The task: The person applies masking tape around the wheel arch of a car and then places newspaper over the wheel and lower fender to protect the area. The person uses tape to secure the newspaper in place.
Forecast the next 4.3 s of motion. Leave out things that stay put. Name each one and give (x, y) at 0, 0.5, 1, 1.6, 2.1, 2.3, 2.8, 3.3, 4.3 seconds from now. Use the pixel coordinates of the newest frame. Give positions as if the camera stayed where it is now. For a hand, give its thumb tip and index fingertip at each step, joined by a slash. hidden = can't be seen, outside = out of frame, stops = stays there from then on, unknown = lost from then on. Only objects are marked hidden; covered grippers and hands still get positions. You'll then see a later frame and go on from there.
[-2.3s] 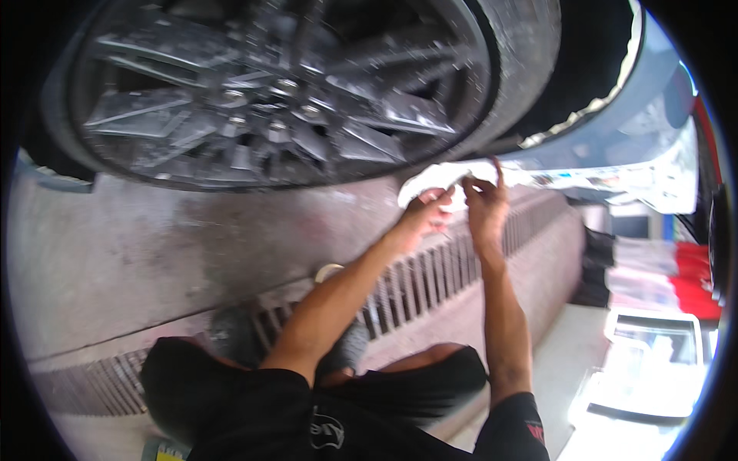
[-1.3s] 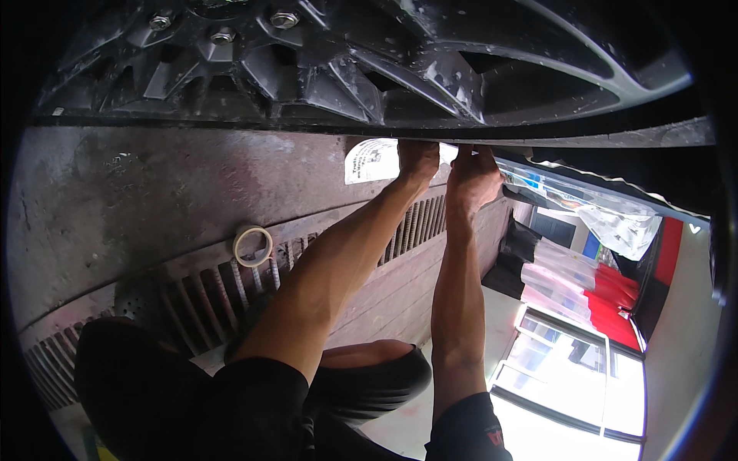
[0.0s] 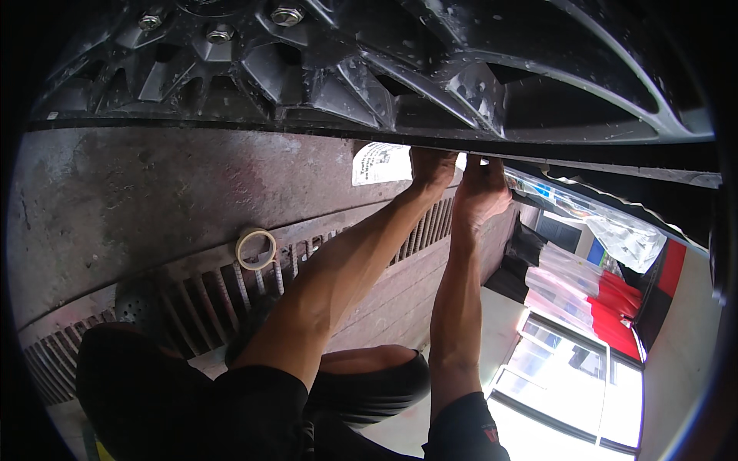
left hand: (456, 135)/(452, 132) (454, 130)/(453, 126) (460, 135)/(455, 125) (453, 127)/(446, 125) (456, 129)/(447, 122) (455, 129)/(446, 119) (456, 123)/(451, 116) (443, 161)/(459, 137) (415, 154)/(436, 118)
right hand: (475, 141)/(481, 149) (475, 136)/(489, 136) (464, 170)/(469, 141) (465, 173)/(470, 138) (466, 174)/(469, 140) (467, 171)/(467, 134) (466, 171)/(468, 136) (476, 178)/(489, 148) (354, 313)/(358, 285)

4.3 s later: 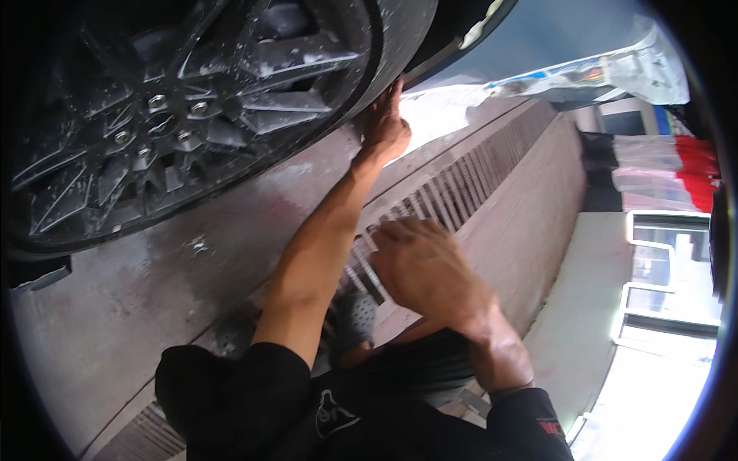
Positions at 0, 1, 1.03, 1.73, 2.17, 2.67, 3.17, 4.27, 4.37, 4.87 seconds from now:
roll of masking tape: hidden (324, 261) (322, 264) (228, 448) outside outside outside outside outside hidden
left hand: (401, 119)/(395, 81) (347, 297)/(343, 279) (347, 298)/(343, 280) (300, 456)/(287, 435) outside outside outside outside outside unknown
right hand: (382, 262)/(380, 239) (345, 303)/(346, 286) (344, 304)/(344, 289) (414, 445)/(408, 434) (521, 404)/(507, 391) (509, 459)/(505, 432) unknown

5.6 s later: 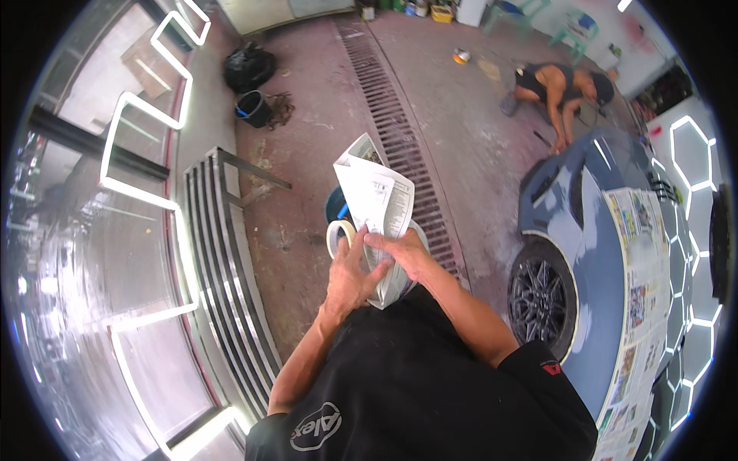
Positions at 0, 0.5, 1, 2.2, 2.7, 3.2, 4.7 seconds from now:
large newspaper sheet: (378, 219) (223, 271) (174, 340) outside outside (127, 411) outside
small folded newspaper sheet: hidden hidden hidden (227, 229) (216, 271) (171, 291) (171, 291)
left hand: (386, 263)/(362, 229) (257, 287)/(261, 276) (217, 410)/(223, 405) unknown
right hand: (369, 237)/(369, 226) (230, 281)/(238, 270) (181, 258)/(181, 253) (245, 217)/(252, 215) (230, 258)/(241, 244) (191, 259)/(191, 247) outside

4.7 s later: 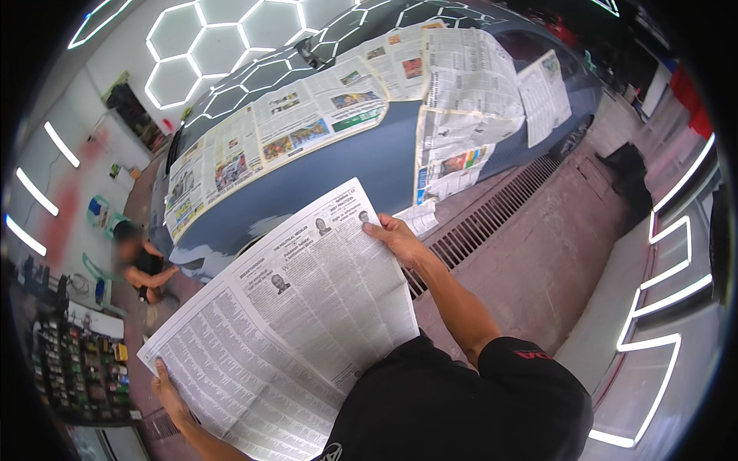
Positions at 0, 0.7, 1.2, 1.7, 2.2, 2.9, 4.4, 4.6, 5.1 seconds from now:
roll of masking tape: hidden hidden (269, 372) outside hidden hidden (454, 256) hidden hidden
large newspaper sheet: (283, 328) (414, 253) (382, 295) (348, 429) outside outside hidden hidden hidden
left hand: (158, 360)/(170, 360) (259, 284)/(264, 283) (281, 357)/(289, 359) outside outside (478, 437)/(485, 453) (463, 259)/(464, 259) (474, 235)/(474, 238) (475, 207)/(475, 209)
right hand: (363, 226)/(357, 226) (498, 213)/(493, 217) (459, 211)/(455, 216) (359, 309)/(343, 313) (405, 429)/(398, 435) outside (561, 237)/(558, 241) (558, 177)/(556, 180) (552, 90)/(551, 91)

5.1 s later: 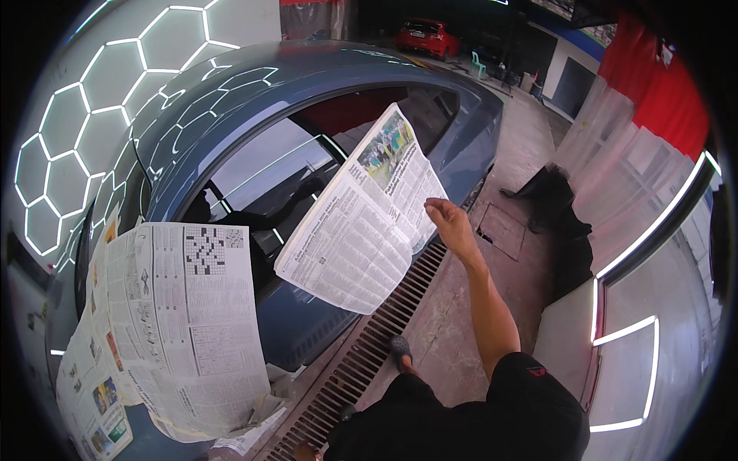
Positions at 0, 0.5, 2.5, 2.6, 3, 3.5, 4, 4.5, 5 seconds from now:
newspaper sheet with taped edge: (363, 219) (360, 220) outside hidden hidden hidden outside outside outside
left hand: (311, 437)/(313, 434) (402, 437)/(401, 433) unknown
right hand: (426, 207)/(425, 203) (390, 115)/(395, 106) unknown

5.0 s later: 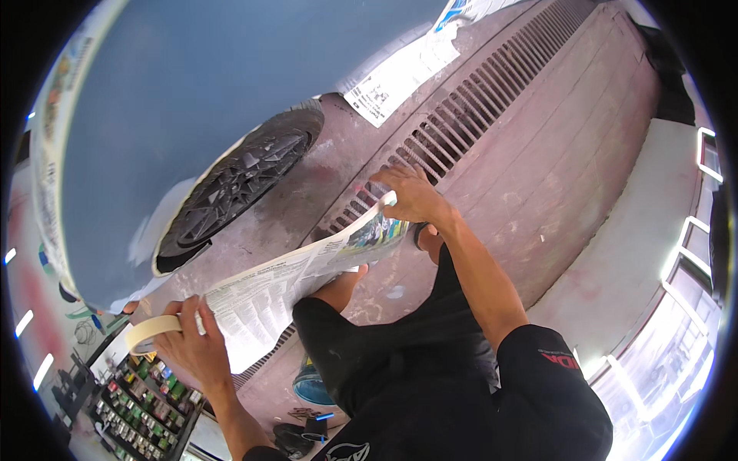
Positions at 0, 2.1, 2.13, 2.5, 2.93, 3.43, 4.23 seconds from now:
roll of masking tape: (155, 334) (250, 160) (248, 160) (241, 157) (232, 157) (225, 150) (245, 143)
newspaper sheet with taped edge: (294, 277) (294, 150) (294, 149) (295, 147) (295, 150) (293, 150) (298, 144)
left hand: (197, 305)/(189, 301) (269, 141)/(273, 130) (268, 141)/(272, 129) (262, 140)/(263, 130) (253, 147)/(256, 137) (245, 146)/(251, 135) (272, 133)/(280, 123)
right hand: (385, 199)/(379, 180) (347, 95)/(349, 101) (347, 96)/(350, 102) (347, 96)/(353, 95) (343, 94)/(345, 93) stops

